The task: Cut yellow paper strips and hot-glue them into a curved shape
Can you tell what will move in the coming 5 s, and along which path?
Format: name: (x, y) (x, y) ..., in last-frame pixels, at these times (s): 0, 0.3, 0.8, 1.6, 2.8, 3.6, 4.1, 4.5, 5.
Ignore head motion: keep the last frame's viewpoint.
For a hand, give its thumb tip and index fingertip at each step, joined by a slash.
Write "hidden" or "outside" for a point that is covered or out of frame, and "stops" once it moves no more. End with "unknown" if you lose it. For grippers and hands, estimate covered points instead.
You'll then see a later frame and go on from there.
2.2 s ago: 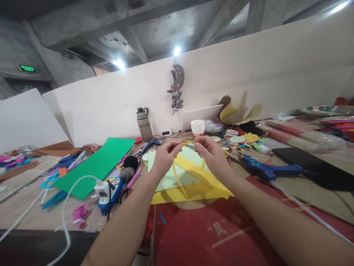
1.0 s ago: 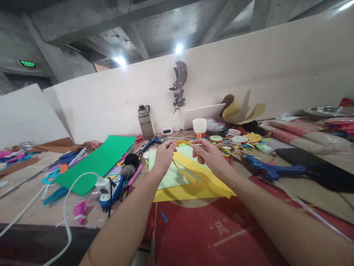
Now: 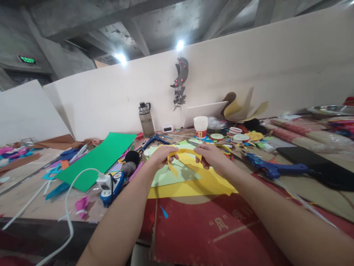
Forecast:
narrow yellow paper strip: (184, 151) (183, 149) (183, 152) (183, 159) (182, 150) (187, 147) (180, 161) (178, 154) (186, 148)
left hand: (180, 148)/(179, 153) (181, 148)/(181, 152) (179, 151)/(178, 155) (182, 154)/(182, 156) (179, 147)/(181, 148) (183, 144)/(186, 149) (166, 164)/(172, 162) (177, 159)/(179, 156) (185, 150)/(185, 154)
right hand: (192, 149)/(196, 153) (190, 149)/(194, 151) (195, 146)/(200, 150) (194, 146)/(196, 148) (188, 152)/(181, 149) (192, 146)/(188, 146) (191, 162)/(194, 160) (193, 164)/(194, 160) (189, 157)/(194, 155)

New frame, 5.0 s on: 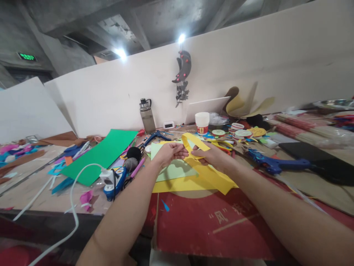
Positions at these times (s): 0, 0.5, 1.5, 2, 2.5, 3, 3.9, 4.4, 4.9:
narrow yellow paper strip: (187, 144) (187, 147) (181, 150) (182, 151) (182, 151) (183, 152) (184, 150) (185, 151) (181, 148)
blue hot glue gun: (272, 163) (272, 163) (272, 163) (267, 161) (271, 138) (252, 138) (211, 144) (205, 146) hidden
left hand: (186, 146)/(185, 150) (186, 147)/(186, 151) (174, 138)/(177, 140) (177, 141)/(179, 143) (178, 143)/(181, 144) (180, 144)/(183, 146) (183, 143)/(186, 146) (188, 148)/(188, 152) (182, 143)/(180, 150)
right hand: (190, 153)/(195, 151) (190, 152)/(197, 150) (206, 140)/(207, 144) (291, 163)/(271, 156) (260, 142)/(257, 140) (261, 147)/(252, 137) (223, 148)/(211, 140) (209, 149)/(204, 143) unknown

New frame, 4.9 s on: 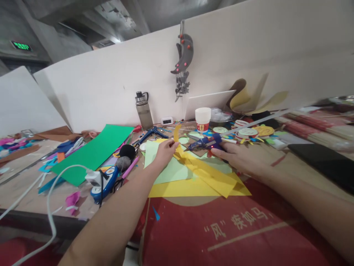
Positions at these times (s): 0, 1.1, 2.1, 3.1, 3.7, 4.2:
blue hot glue gun: hidden (204, 146) (207, 144) (207, 142) (213, 140) (206, 144)
left hand: (179, 142)/(177, 149) (182, 144)/(178, 150) (177, 140)/(175, 147) (178, 141)/(176, 148) (174, 138)/(171, 143) (179, 139)/(176, 146)

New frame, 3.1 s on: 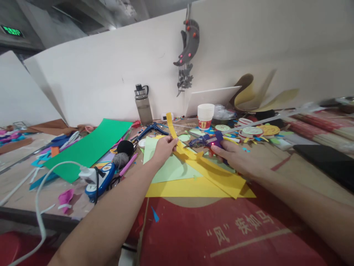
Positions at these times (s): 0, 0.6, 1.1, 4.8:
left hand: (179, 138)/(176, 145) (174, 135)/(171, 140) (180, 136)/(177, 143) (173, 135)/(172, 139)
right hand: (210, 145)/(212, 154) (215, 141)/(221, 152) (211, 146)/(213, 156) unknown

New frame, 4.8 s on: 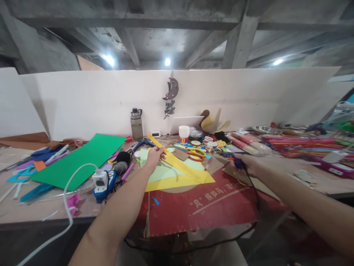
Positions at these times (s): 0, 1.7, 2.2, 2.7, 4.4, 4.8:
narrow yellow paper strip: (168, 154) (188, 141) (219, 149) (214, 151) (184, 144) (177, 144)
blue hot glue gun: hidden (241, 144) (253, 150) (250, 151) hidden (231, 165)
left hand: (165, 147)/(164, 150) (189, 141)/(187, 140) (217, 142)/(215, 143) (213, 145)/(210, 144) (183, 141)/(180, 142) (177, 139)/(175, 141)

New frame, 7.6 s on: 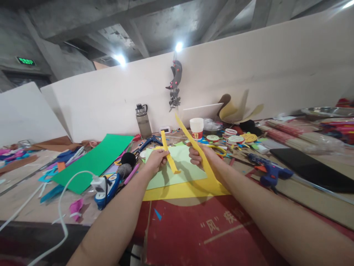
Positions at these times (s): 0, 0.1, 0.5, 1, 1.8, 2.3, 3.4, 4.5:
narrow yellow paper strip: (168, 154) (167, 154) (166, 157) (172, 169) stops
wide yellow paper strip: (199, 151) (198, 152) (192, 152) (185, 148) (180, 144) (179, 143) (176, 146) (167, 146)
left hand: (171, 151)/(167, 156) (170, 151)/(167, 156) (168, 153)/(166, 154) (181, 148)/(182, 149) (178, 143)/(179, 149) (181, 144)/(185, 149) (178, 147)/(182, 143) (163, 137)/(165, 132)

